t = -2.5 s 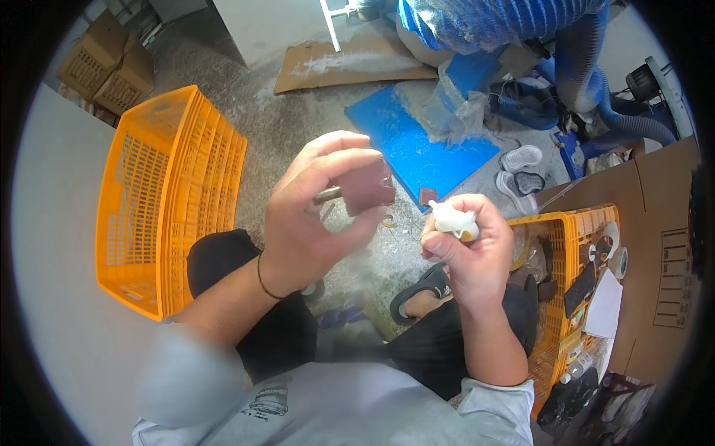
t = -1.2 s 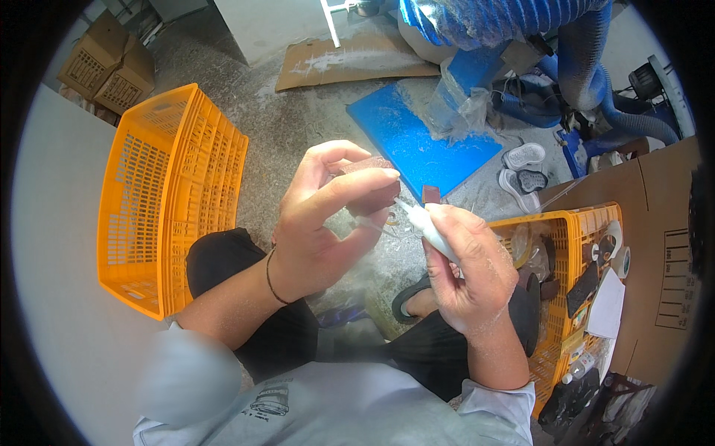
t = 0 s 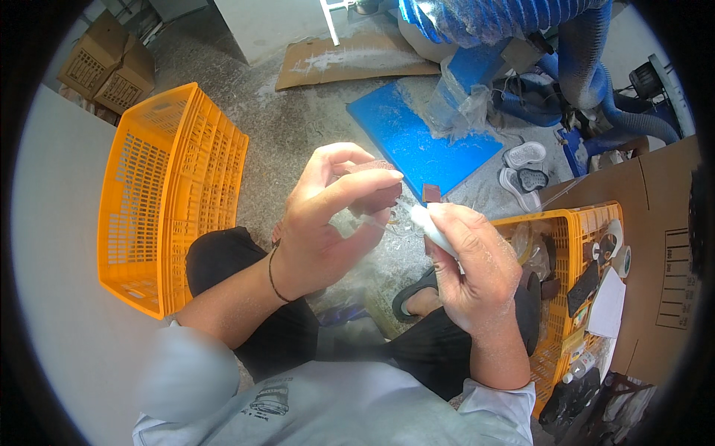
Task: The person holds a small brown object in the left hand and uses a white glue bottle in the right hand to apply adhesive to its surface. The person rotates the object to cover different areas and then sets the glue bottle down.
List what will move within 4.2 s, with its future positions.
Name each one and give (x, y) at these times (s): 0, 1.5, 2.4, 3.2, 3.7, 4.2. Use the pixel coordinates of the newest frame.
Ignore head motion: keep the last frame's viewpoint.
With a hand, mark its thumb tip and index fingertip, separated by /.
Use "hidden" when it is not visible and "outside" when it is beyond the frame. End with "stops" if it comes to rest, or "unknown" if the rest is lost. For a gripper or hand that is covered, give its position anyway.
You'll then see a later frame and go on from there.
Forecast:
brown sanding drum with metal shaft: (374, 190) (377, 192) (372, 188) (379, 205) (372, 208) (374, 210)
left hand: (378, 211)/(401, 179) (380, 216)/(401, 181) (373, 217)/(389, 172) (379, 230)/(393, 175) (376, 233)/(379, 171) (386, 236)/(382, 174)
right hand: (431, 242)/(435, 209) (436, 241)/(435, 211) (444, 229)/(445, 203) (407, 226)/(421, 204) (402, 238)/(411, 214) (405, 242)/(414, 217)

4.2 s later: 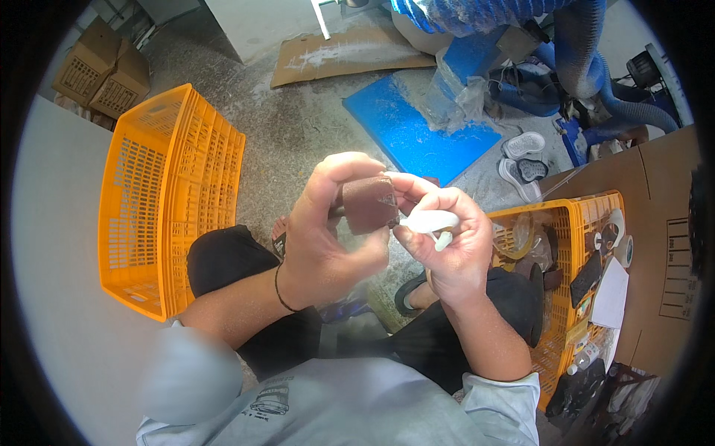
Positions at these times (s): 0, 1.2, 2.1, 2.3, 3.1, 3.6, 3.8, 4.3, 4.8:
brown sanding drum with metal shaft: (370, 204) (371, 204) (371, 194) (371, 187) (369, 186) (370, 187) (370, 188) (369, 181) (373, 200)
white glue bottle: (432, 222) (433, 223) (449, 223) (477, 207) (437, 224) (434, 223) (435, 224) (456, 208) (429, 213)
left hand: (384, 231)/(376, 167) (377, 235)/(377, 157) (383, 221)/(377, 154) (380, 211)/(383, 167) (377, 211)/(386, 174) (378, 210)/(390, 176) (381, 203)/(393, 176) (367, 210)/(377, 167) (379, 221)/(386, 172)
right hand: (403, 236)/(411, 210) (402, 237)/(410, 213) (425, 230)/(441, 199) (446, 220)/(460, 196) (427, 230)/(433, 198) (426, 230)/(429, 200) (427, 230)/(430, 201) (436, 221)/(448, 185) (399, 224)/(414, 202)

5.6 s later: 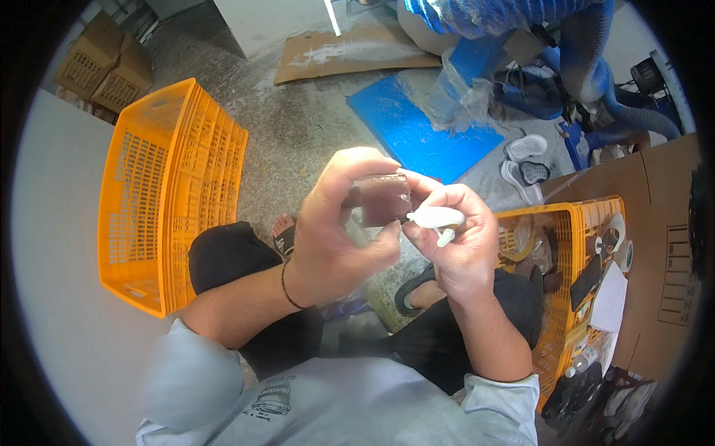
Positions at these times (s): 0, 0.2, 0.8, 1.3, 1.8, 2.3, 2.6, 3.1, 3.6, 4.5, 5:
white glue bottle: (438, 217) (439, 217) (438, 215) (438, 215) (438, 215) (438, 216) (439, 218) (443, 220) (466, 223) (452, 232) (451, 232)

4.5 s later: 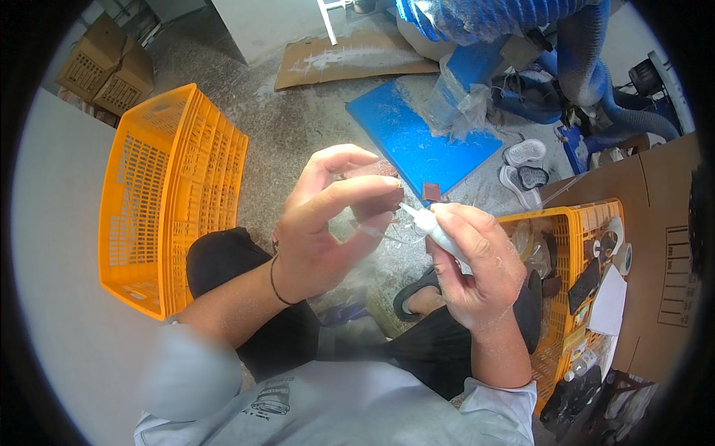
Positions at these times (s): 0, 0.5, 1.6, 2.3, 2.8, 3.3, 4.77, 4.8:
brown sanding drum with metal shaft: (375, 193) (375, 194) (376, 192) (377, 194) (378, 195) (378, 195) (385, 206) (385, 206)
white glue bottle: (445, 236) (444, 237) (444, 237) (442, 236) (441, 236) (445, 227) (440, 222) (441, 222)
right hand: (432, 241)/(438, 210) (431, 239)/(436, 211) (433, 241)/(436, 212) (431, 242)/(437, 215) (438, 242)/(439, 216) (445, 236)/(443, 209) (410, 233)/(424, 214) (410, 234)/(424, 214)

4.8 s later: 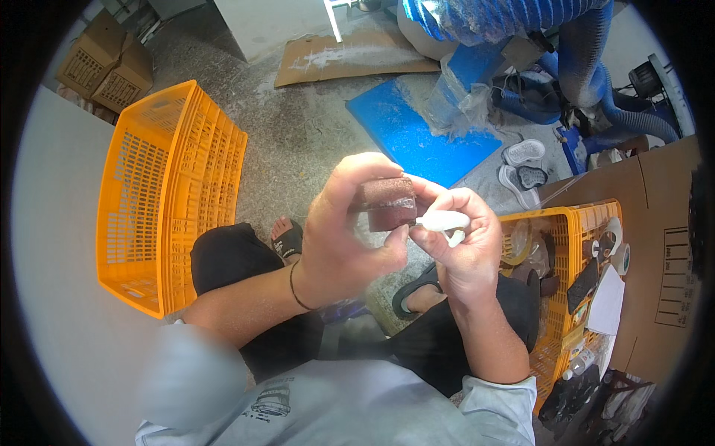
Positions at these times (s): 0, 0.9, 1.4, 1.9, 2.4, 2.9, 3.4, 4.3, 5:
brown sanding drum with metal shaft: (390, 204) (400, 202) (404, 200) (403, 200) (402, 198) (390, 175) (413, 205) stops
white glue bottle: (445, 221) (455, 220) (457, 219) (458, 218) (456, 215) (484, 205) (482, 225) stops
left hand: (402, 231)/(397, 170) (411, 229)/(404, 163) (414, 229)/(410, 163) (417, 228)/(409, 163) (413, 222)/(405, 161) (353, 162)/(395, 147) (385, 199)/(413, 172) (381, 194)/(417, 180) (382, 197)/(411, 176)
right hand: (415, 232)/(428, 212) (428, 229)/(439, 210) (431, 225)/(442, 208) (432, 226)/(441, 206) (429, 224)/(440, 205) (467, 216)/(468, 186) (476, 236)/(480, 204) (488, 229)/(493, 199) (483, 233)/(488, 202)

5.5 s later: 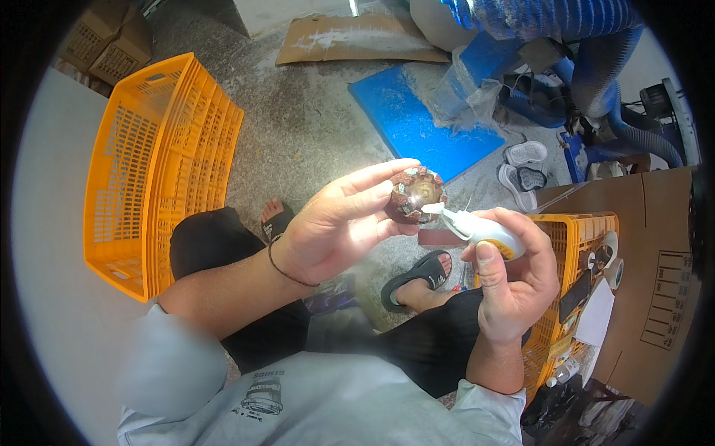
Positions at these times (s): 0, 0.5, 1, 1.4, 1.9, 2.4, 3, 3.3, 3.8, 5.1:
brown sanding drum with metal shaft: (416, 195) (416, 196) (417, 195) (421, 200) (420, 199) (419, 199) (419, 199) (421, 202) (421, 207) (422, 214)
white glue bottle: (488, 234) (486, 236) (497, 236) (478, 240) (478, 241) (479, 241) (474, 241) (477, 242) (469, 241) (482, 230)
right hand: (479, 247)/(498, 210) (475, 248)/(492, 214) (484, 252)/(502, 218) (461, 254)/(480, 220) (462, 254)/(482, 223) (463, 255)/(485, 223) (462, 253)/(481, 223) (462, 254)/(484, 225) (454, 253)/(472, 221) (470, 239)/(488, 212)

